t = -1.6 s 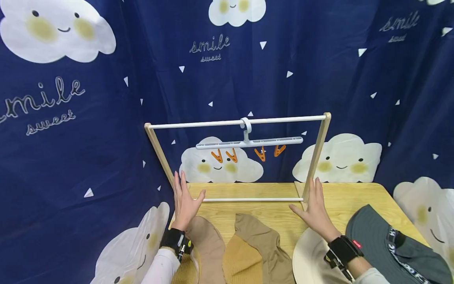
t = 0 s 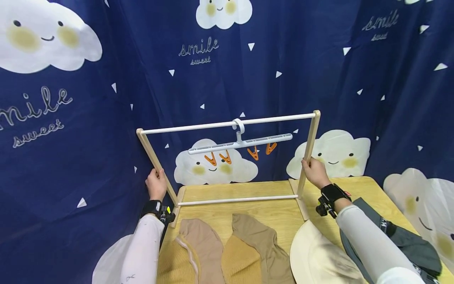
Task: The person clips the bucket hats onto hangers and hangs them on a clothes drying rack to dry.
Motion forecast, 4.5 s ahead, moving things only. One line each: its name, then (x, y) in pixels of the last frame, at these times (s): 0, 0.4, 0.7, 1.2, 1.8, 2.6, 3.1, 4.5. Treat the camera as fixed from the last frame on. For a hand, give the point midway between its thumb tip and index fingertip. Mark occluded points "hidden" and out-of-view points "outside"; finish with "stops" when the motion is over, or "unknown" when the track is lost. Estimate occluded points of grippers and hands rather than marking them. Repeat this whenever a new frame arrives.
wooden drying rack with white rails: (226, 124) (228, 123) (233, 123) (239, 123) (248, 122) (261, 121) (268, 120) (267, 120)
pale blue hanger with orange clips: (240, 144) (242, 143) (248, 143) (252, 143) (263, 142) (274, 143) (278, 140) (278, 140)
left hand: (164, 171) (165, 172) (169, 172) (174, 171) (181, 170) (190, 170) (195, 168) (193, 236)
right hand: (305, 162) (307, 162) (312, 162) (316, 161) (325, 161) (337, 162) (343, 161) (307, 153)

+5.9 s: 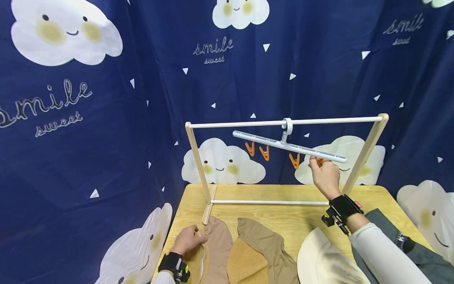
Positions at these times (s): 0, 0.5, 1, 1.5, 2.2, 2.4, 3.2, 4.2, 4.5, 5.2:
pale blue hanger with orange clips: (284, 145) (283, 146) (285, 147) (285, 146) (284, 146) (284, 146) (284, 146) (281, 145) (280, 146) (271, 146)
mustard bucket hat with pinkish-brown brim: (206, 256) (207, 254) (206, 254) (207, 252) (205, 239) (210, 230) (235, 210) (265, 210) (272, 211) (278, 211)
left hand: (205, 235) (207, 235) (208, 230) (203, 224) (202, 208) (207, 202) (240, 187) (273, 191) (281, 190) (290, 183)
right hand: (313, 160) (310, 162) (309, 164) (310, 164) (308, 165) (308, 165) (307, 166) (304, 167) (302, 166) (296, 166)

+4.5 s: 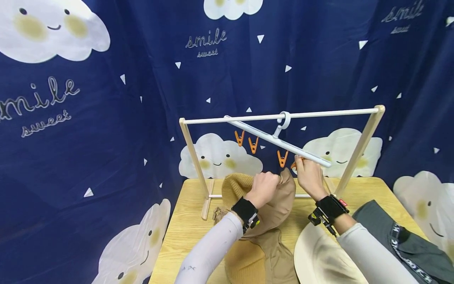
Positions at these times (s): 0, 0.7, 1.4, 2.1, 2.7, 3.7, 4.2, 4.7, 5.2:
pale blue hanger with orange clips: (275, 140) (266, 141) (266, 141) (263, 142) (260, 143) (260, 138) (260, 137) stops
mustard bucket hat with pinkish-brown brim: (267, 206) (273, 206) (276, 207) (279, 204) (280, 204) (283, 203) (284, 203) (281, 202) (277, 200)
left hand: (277, 184) (286, 177) (287, 174) (286, 167) (286, 168) (285, 167) (287, 166) (282, 170) (268, 182)
right hand: (298, 161) (291, 161) (293, 161) (291, 161) (290, 160) (290, 161) (294, 160) (298, 165) (297, 175)

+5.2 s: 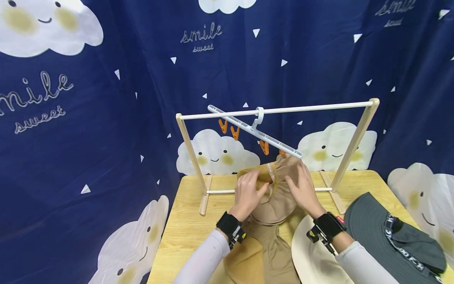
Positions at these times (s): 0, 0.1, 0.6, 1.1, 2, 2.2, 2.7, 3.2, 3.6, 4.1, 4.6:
mustard bucket hat with pinkish-brown brim: (274, 194) (268, 187) stops
mustard bucket hat with khaki brim: (263, 252) (263, 252) (263, 252) (263, 252) (259, 248) (259, 247) (257, 246) (250, 240) (241, 229) (234, 213) (235, 203)
left hand: (265, 177) (261, 182) (241, 214) (236, 227) (237, 237) (238, 237) (238, 230) (231, 219) (221, 207) (222, 187) (231, 177)
right hand: (294, 169) (291, 170) (278, 163) (272, 150) (257, 145) stops

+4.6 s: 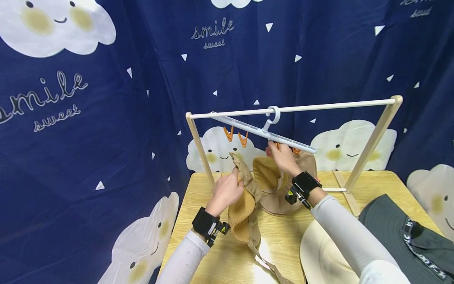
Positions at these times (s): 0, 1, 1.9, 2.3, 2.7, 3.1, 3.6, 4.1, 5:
mustard bucket hat with khaki brim: (245, 203) (259, 201) (266, 201) (269, 198) (270, 195) (271, 194) (272, 195) (278, 192) (278, 192)
left hand: (242, 176) (263, 179) (270, 172) (269, 164) (270, 163) (267, 165) (267, 170) (258, 168) (244, 137)
right hand: (270, 144) (269, 138) (271, 137) (267, 141) (265, 144) (264, 145) (270, 154) (286, 166) (343, 212)

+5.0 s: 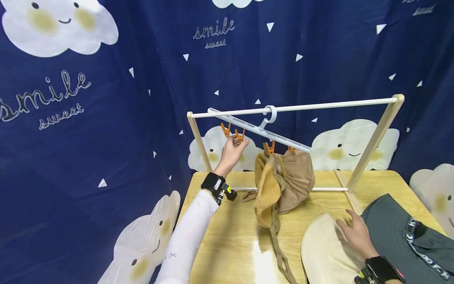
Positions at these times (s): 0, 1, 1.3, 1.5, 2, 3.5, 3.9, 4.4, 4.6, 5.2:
pale blue hanger with orange clips: (261, 131) (260, 131) (260, 131) (262, 132) (266, 134) (269, 135) stops
cream bucket hat with black lining: (331, 254) (331, 253) (331, 254) (331, 253) (330, 250) (239, 238) (237, 219) (247, 203) (251, 198) (254, 194)
left hand: (245, 137) (246, 129) (247, 134) (246, 137) (252, 144) (257, 150) stops
right hand: (344, 212) (336, 227) (333, 230) (333, 226) (336, 216) (252, 200) (251, 187) (260, 173) (260, 170) (260, 160)

